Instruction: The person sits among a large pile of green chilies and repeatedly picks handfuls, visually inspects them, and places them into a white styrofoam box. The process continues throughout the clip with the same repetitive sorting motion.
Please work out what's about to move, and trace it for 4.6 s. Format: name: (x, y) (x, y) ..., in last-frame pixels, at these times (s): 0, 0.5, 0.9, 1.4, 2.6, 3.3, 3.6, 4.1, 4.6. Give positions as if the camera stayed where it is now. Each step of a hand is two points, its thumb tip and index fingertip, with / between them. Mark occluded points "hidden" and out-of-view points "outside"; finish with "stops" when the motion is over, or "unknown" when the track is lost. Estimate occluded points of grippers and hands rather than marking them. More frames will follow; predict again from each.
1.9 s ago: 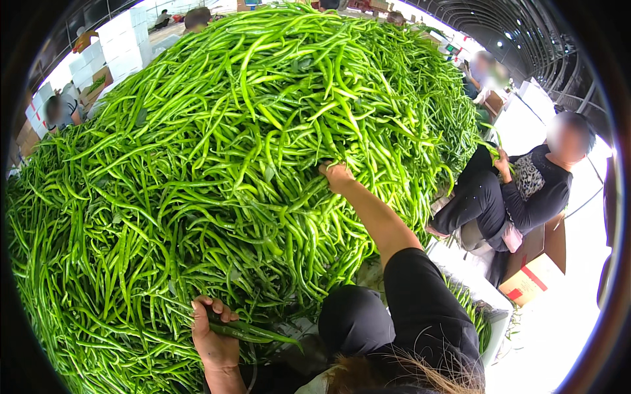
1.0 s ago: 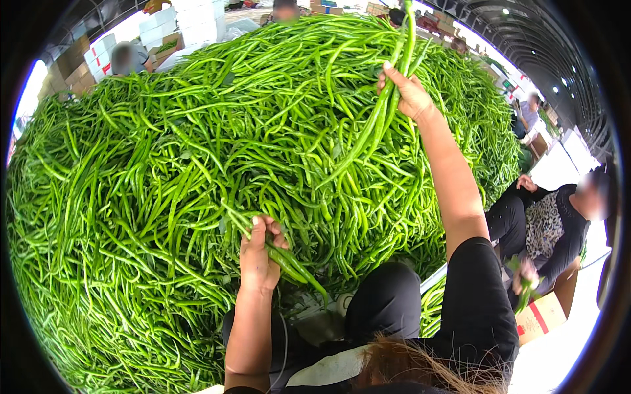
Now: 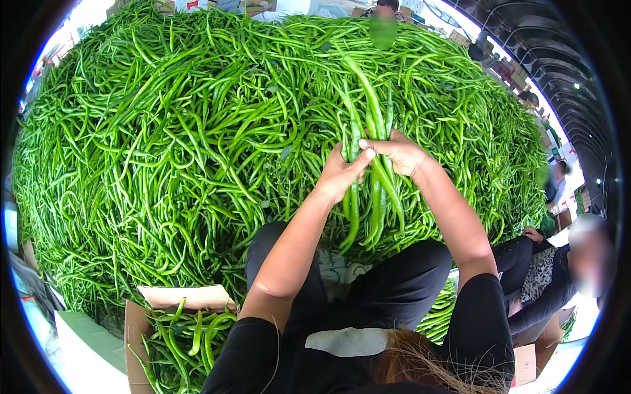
bunch of green chilies: (371, 160) (364, 172) (365, 179) (364, 189) (352, 186) (345, 192) (456, 227) (459, 349) (418, 300)
left hand: (372, 151)/(366, 147) (357, 144)/(357, 143) (353, 140)/(365, 141) (346, 136)/(359, 133) (349, 140)/(348, 133) (324, 133)/(322, 132) (334, 140)/(332, 138) (365, 168)/(367, 169) (359, 174)/(358, 174)
right hand: (363, 142)/(358, 139) (354, 163)/(353, 159) (355, 173)/(353, 173) (359, 178)/(358, 188) (341, 122)/(328, 144) (333, 210)/(340, 180) (448, 219)/(439, 207) (469, 331)/(466, 331) (426, 287)/(424, 293)

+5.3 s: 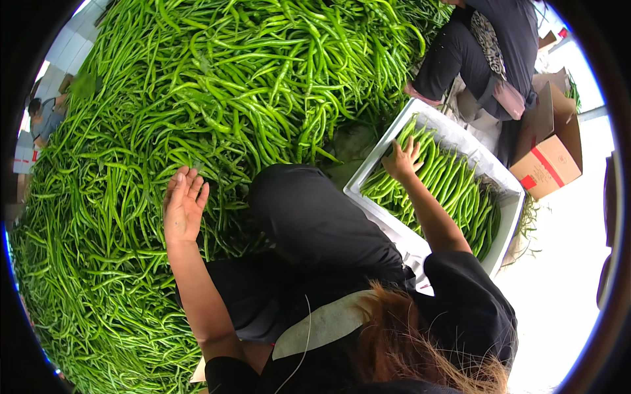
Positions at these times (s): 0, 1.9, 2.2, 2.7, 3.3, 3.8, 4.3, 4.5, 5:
bunch of green chilies: hidden (203, 95) (190, 128) (169, 174) (148, 192) (150, 187) (154, 185) (156, 182) (148, 192)
left hand: (180, 176)/(185, 170) (179, 119)/(190, 111) (166, 118)/(176, 101) (134, 165)/(148, 158) (144, 176)/(152, 183) (158, 176)/(163, 183) (163, 174)/(167, 183) (164, 171)/(167, 178) (139, 173)/(148, 177)
right hand: (383, 166)/(391, 143) (220, 121)/(219, 103) (204, 130)/(203, 137) (209, 154)/(217, 161) (243, 100)/(251, 79) (242, 97)/(254, 71) (248, 101)/(246, 72) (243, 92)/(244, 64) (181, 42)/(186, 36)

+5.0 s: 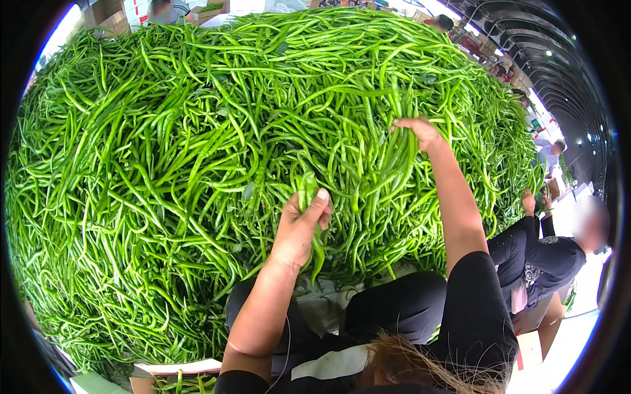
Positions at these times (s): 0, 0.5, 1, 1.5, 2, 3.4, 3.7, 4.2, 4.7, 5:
bunch of green chilies: (312, 212) (285, 214) (377, 230) (344, 296) (328, 302) (333, 300) (332, 284) (332, 294) (321, 281) (334, 278)
left hand: (322, 191)/(324, 202) (290, 178)/(293, 184) (331, 199)/(342, 192) (290, 269)/(327, 237) (316, 268)/(331, 250) (295, 254)/(310, 246) (312, 231)/(313, 229) (309, 258)/(335, 227) (282, 250)/(309, 234) (280, 243)/(330, 221)
right hand: (394, 120)/(392, 115) (440, 97)/(429, 90) (382, 201)/(366, 167) (312, 280)/(321, 231) (313, 283)/(320, 245) (305, 294)/(317, 231) (324, 296)/(325, 231) (328, 310)/(313, 277) (316, 307)/(315, 261) (325, 311)/(331, 260)

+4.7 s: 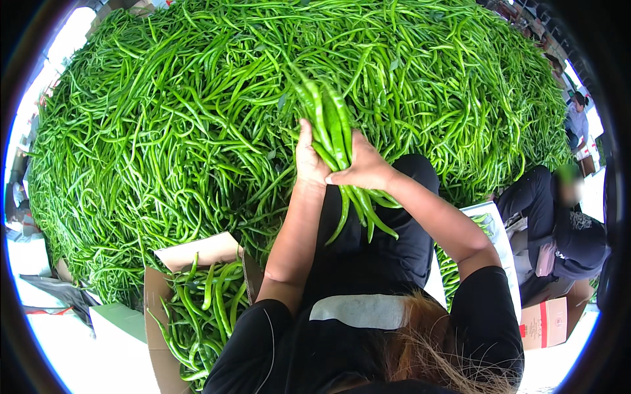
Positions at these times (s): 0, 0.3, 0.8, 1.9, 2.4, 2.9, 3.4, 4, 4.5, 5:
bunch of green chilies: (337, 153) (348, 148) (522, 271) (461, 246) (459, 246) (457, 251) (465, 252) (463, 252) (458, 246) (458, 246)
curved green chili: hidden hidden hidden hidden hidden hidden (458, 251) (464, 246) (457, 226) (145, 100)
left hand: (302, 120)/(326, 111) (300, 110)/(345, 103) (348, 119)/(381, 141) (349, 136)/(369, 157) (348, 141)/(366, 162) (374, 146)/(377, 158) (444, 243)/(447, 241) (456, 238)/(451, 243) (434, 235)/(431, 247) (131, 172)/(142, 181)
right hand: (331, 177)/(332, 134) (338, 178)/(344, 130) (518, 257)/(520, 255) (448, 253)/(473, 238) (462, 244)/(485, 233) (473, 250)/(489, 254) (469, 253)/(496, 253) (472, 252)/(495, 257) (470, 239)/(487, 235) (470, 233)/(480, 227)

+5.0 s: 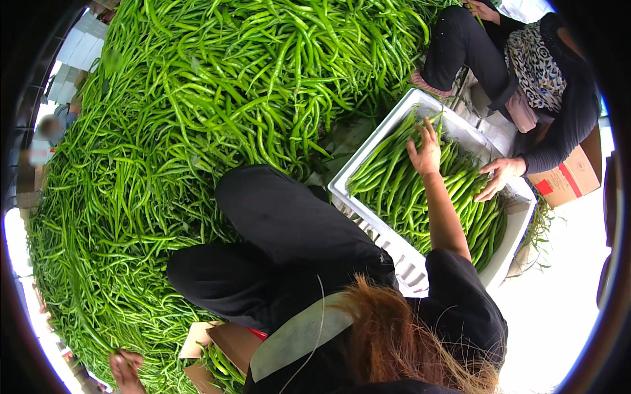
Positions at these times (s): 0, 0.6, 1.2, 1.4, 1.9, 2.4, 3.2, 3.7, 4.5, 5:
bunch of long green chilies: hidden hidden hidden hidden (169, 119) (147, 119) (155, 164) (140, 172) stops
left hand: (118, 356)/(126, 352) outside (160, 311)/(146, 297) (159, 247)/(147, 231) (186, 148)/(189, 145) (147, 121)/(155, 121) (148, 153)/(155, 153) (135, 155)/(140, 156) stops
right hand: (410, 141)/(416, 126) (416, 138)/(431, 126) (413, 146)/(426, 132) (385, 118)/(392, 101) (209, 73)/(213, 59) (224, 69)/(235, 74) (184, 73)/(175, 71) (139, 69)/(143, 63) (181, 50)/(181, 46) (211, 51)/(199, 56)

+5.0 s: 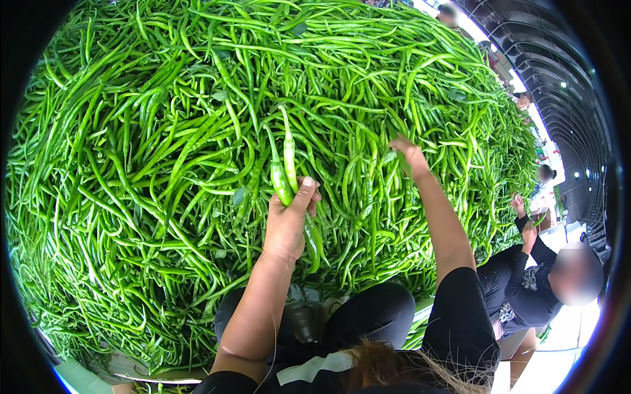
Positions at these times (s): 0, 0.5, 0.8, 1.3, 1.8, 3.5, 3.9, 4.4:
bunch of long green chilies: (295, 195) (291, 201) (322, 217) (302, 228) (297, 228) (305, 231) (252, 239) (234, 241)
small bunch of green chilies: hidden hidden hidden hidden hidden (423, 191) (386, 172) (388, 186)
left hand: (311, 180)/(314, 186) (308, 179)/(316, 186) (321, 188)/(333, 185) (304, 203)/(314, 207) (300, 206)/(311, 209) (334, 225)/(328, 219) (272, 213)/(266, 208) (255, 216)/(248, 210)
right hand: (400, 154)/(391, 145) (468, 148)/(462, 139) (342, 182)/(336, 179) (375, 149)/(383, 133) (390, 143)/(390, 143) (405, 185)/(401, 176) (375, 179)/(385, 170) (376, 198)/(367, 185)

